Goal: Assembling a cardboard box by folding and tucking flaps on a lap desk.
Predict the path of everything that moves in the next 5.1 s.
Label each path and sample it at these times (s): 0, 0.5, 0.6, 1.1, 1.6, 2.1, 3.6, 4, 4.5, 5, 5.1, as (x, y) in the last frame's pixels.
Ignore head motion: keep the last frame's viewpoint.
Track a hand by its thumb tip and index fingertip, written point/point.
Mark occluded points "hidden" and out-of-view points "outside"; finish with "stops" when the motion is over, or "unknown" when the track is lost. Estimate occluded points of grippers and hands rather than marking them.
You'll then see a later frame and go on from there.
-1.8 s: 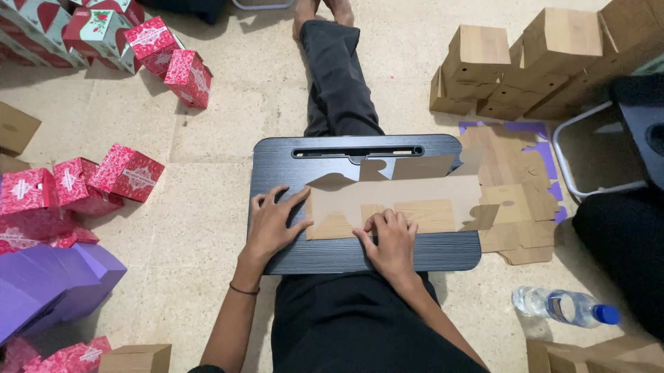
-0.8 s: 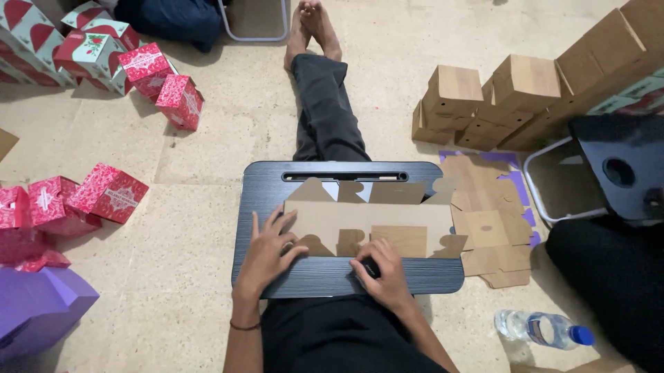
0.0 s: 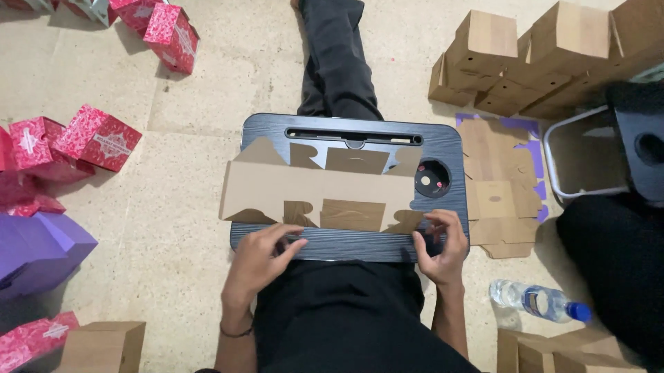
brown folding cardboard box: (322, 190) (320, 189) (321, 189) (319, 186) (318, 191) (321, 193) (330, 199) (337, 211) (336, 208) (362, 193) (368, 183)
left hand: (304, 242)/(304, 228) (336, 219)/(328, 196) (334, 215)/(331, 208) (331, 214)/(332, 220) (340, 220)/(340, 225) (340, 221)/(342, 227) (301, 210)/(293, 193) (336, 225)/(325, 208) (353, 233)/(354, 224) (351, 238)/(347, 216) (344, 234)/(342, 212)
right hand: (416, 230)/(427, 216) (416, 225)/(415, 226) (414, 224)/(411, 225) (390, 216)/(389, 214) (382, 222)/(381, 218) (387, 218)/(387, 212) (412, 220)/(410, 225) (406, 226)/(404, 234) (398, 233)/(397, 241) (407, 231)/(406, 233) (400, 229)/(404, 229)

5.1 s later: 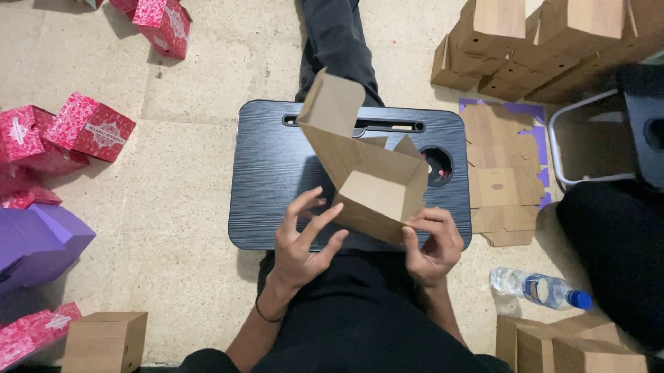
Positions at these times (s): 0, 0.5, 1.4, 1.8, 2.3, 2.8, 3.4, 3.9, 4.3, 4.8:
brown folding cardboard box: (368, 176) (350, 159) (367, 177) (377, 183) (388, 186) (396, 190) (399, 193) (397, 195) stops
left hand: (344, 228)/(342, 207) (344, 232)/(335, 207) (346, 251)/(331, 214) (346, 224)/(342, 225) (349, 218)/(348, 223) (355, 219)/(354, 221) (358, 222)/(358, 225) (357, 215)/(367, 204) (363, 220)/(366, 181) (362, 218)/(363, 175)
right hand: (401, 223)/(405, 223) (354, 256)/(350, 252) (387, 223)/(380, 218) (372, 225)/(368, 224) (388, 216)/(391, 214) (388, 215)/(388, 215) (382, 220)/(377, 219) (379, 224)/(373, 226) (381, 224)/(377, 229) (367, 238)/(365, 223)

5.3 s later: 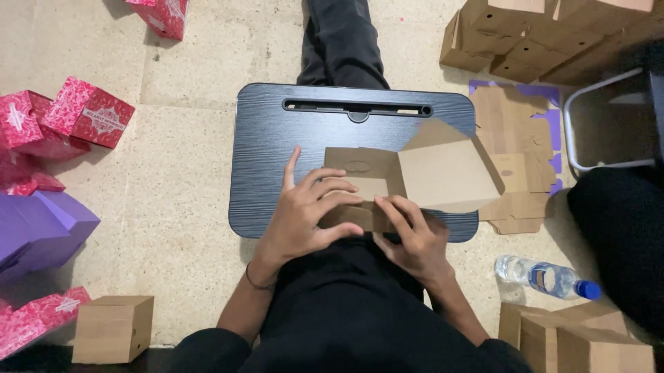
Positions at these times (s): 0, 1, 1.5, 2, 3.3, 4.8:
brown folding cardboard box: (394, 184) (390, 192) (383, 164) (364, 142) (361, 166) (311, 148)
left hand: (366, 225)/(359, 201) (355, 205)/(358, 195) (369, 255)/(374, 200) (292, 184)/(313, 176) (332, 203)/(345, 176) (270, 169)/(264, 147)
right hand: (375, 224)/(375, 200) (374, 238)/(371, 212) (388, 207)/(378, 190) (451, 166)/(443, 154) (398, 196)/(395, 164) (325, 199)/(358, 136)

